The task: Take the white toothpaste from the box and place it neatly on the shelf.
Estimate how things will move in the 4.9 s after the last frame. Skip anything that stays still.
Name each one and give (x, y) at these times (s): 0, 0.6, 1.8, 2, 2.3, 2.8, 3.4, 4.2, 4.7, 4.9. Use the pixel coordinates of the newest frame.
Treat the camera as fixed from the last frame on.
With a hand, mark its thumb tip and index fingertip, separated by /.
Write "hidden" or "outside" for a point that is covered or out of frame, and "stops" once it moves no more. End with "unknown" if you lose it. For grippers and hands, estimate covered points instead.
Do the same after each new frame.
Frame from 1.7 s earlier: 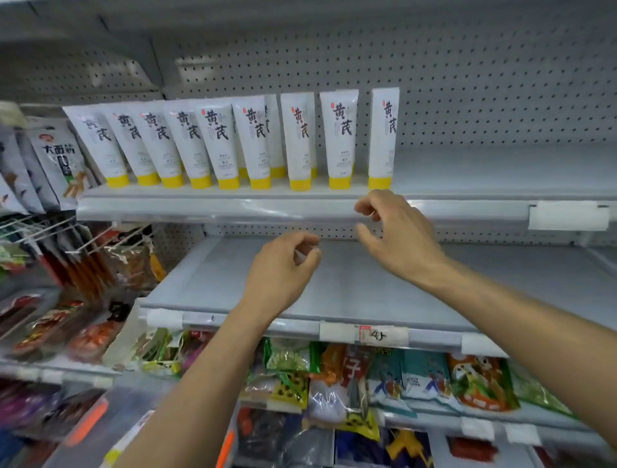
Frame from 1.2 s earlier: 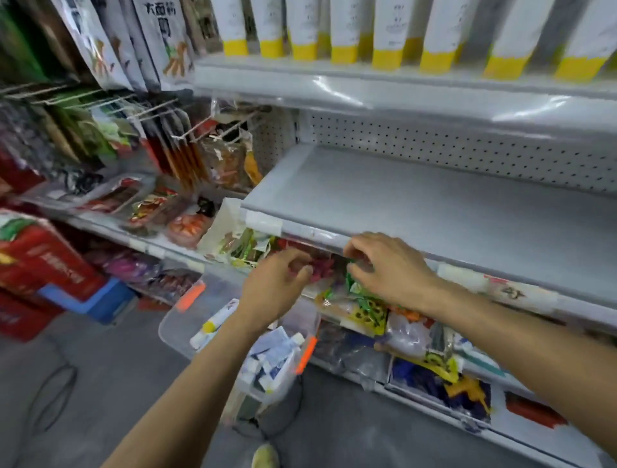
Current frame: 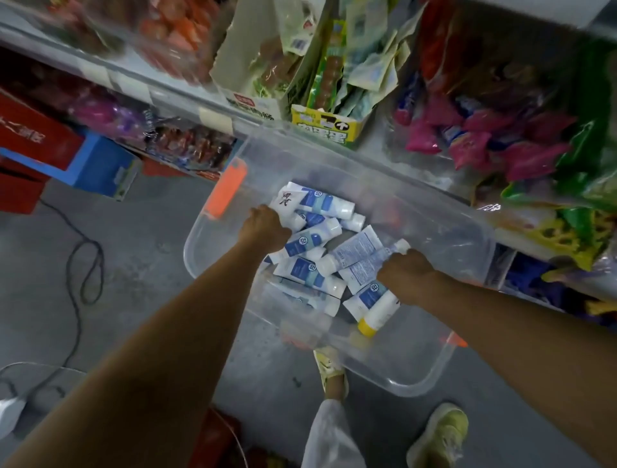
white toothpaste tube with yellow cap: (380, 313) (541, 395) hidden hidden hidden hidden hidden hidden hidden hidden
white toothpaste tube with yellow cap: (281, 208) (447, 293) hidden hidden hidden hidden hidden hidden hidden hidden
left hand: (287, 230)/(263, 211) (461, 362)/(433, 303) unknown
right hand: (397, 289)/(386, 276) (537, 365)/(543, 349) unknown

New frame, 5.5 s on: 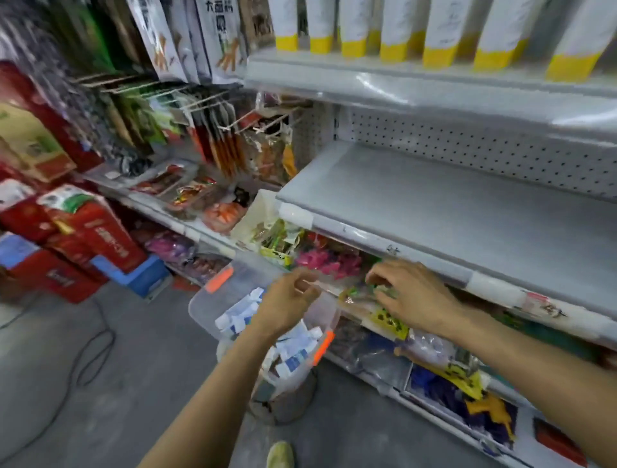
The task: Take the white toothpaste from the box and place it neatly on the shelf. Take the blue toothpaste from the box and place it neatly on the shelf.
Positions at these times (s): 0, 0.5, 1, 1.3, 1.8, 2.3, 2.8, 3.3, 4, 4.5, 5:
blue and white toothpaste tube: hidden (275, 315) (275, 315) (290, 313) (327, 307) (561, 361) outside outside outside outside outside
blue and white toothpaste tube: hidden (258, 305) (258, 305) (259, 305) (275, 300) (472, 319) outside outside outside outside outside
left hand: (317, 288)/(318, 282) (245, 305)/(248, 303) (269, 316)/(270, 306) (257, 311)/(256, 295) (274, 304)/(276, 306) (505, 362)/(507, 327) outside outside outside outside outside
right hand: (372, 290)/(370, 284) (282, 323)/(279, 319) (278, 359)/(268, 347) (282, 335)/(277, 317) (341, 290)/(349, 303) (574, 400)/(537, 364) outside outside outside outside outside

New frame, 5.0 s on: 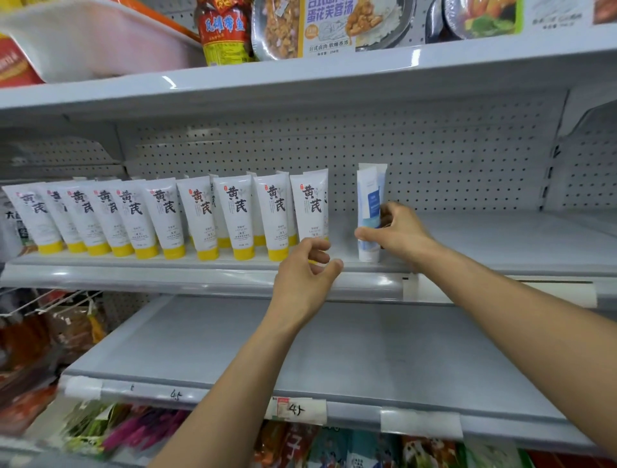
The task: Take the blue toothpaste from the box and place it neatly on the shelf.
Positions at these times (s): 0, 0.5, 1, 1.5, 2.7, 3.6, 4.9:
blue and white toothpaste tube: outside outside outside outside outside (157, 453) (453, 195)
blue and white toothpaste tube: hidden hidden hidden hidden hidden outside (351, 245)
left hand: (339, 258)/(331, 244) (333, 261)/(328, 250) (278, 349)/(271, 334) outside outside outside (380, 272)/(351, 242)
right hand: (354, 232)/(366, 215) (362, 233)/(381, 211) (297, 345)/(289, 325) outside outside outside/(187, 456) (424, 226)/(431, 208)

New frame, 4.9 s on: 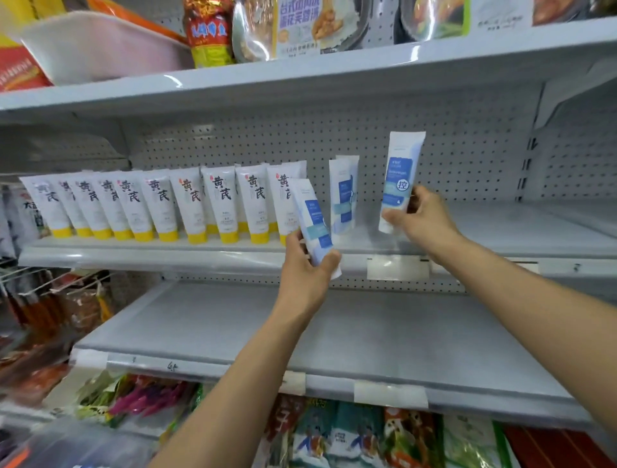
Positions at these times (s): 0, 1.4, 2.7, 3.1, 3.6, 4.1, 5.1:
blue and white toothpaste tube: (315, 227) (327, 213) (385, 193) stops
left hand: (337, 249)/(314, 224) (351, 234)/(334, 219) (340, 254)/(335, 241) (312, 316)/(308, 307) (145, 408)/(143, 403) outside outside
right hand: (382, 210)/(391, 194) (336, 261)/(337, 234) (388, 236)/(403, 213) (371, 303)/(365, 282) (194, 389)/(194, 373) (75, 467)/(78, 463) outside

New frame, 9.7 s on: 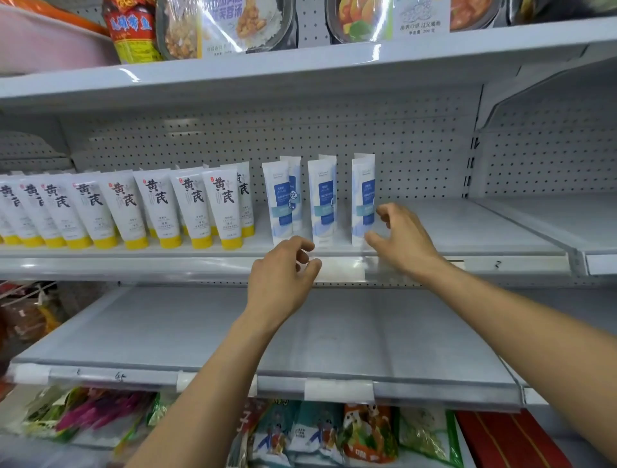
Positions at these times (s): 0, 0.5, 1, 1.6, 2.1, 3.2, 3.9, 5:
blue and white toothpaste tube: outside outside outside outside outside (48, 461) (176, 407) (415, 186)
blue and white toothpaste tube: hidden hidden hidden outside outside outside (102, 437) (334, 218)
left hand: (317, 257)/(313, 246) (263, 391)/(256, 371) outside outside outside outside (120, 440)/(115, 438) (353, 241)/(336, 221)
right hand: (367, 233)/(377, 211) (317, 375)/(308, 346) (69, 459)/(70, 442) outside outside outside (171, 425)/(175, 420) (394, 219)/(409, 199)

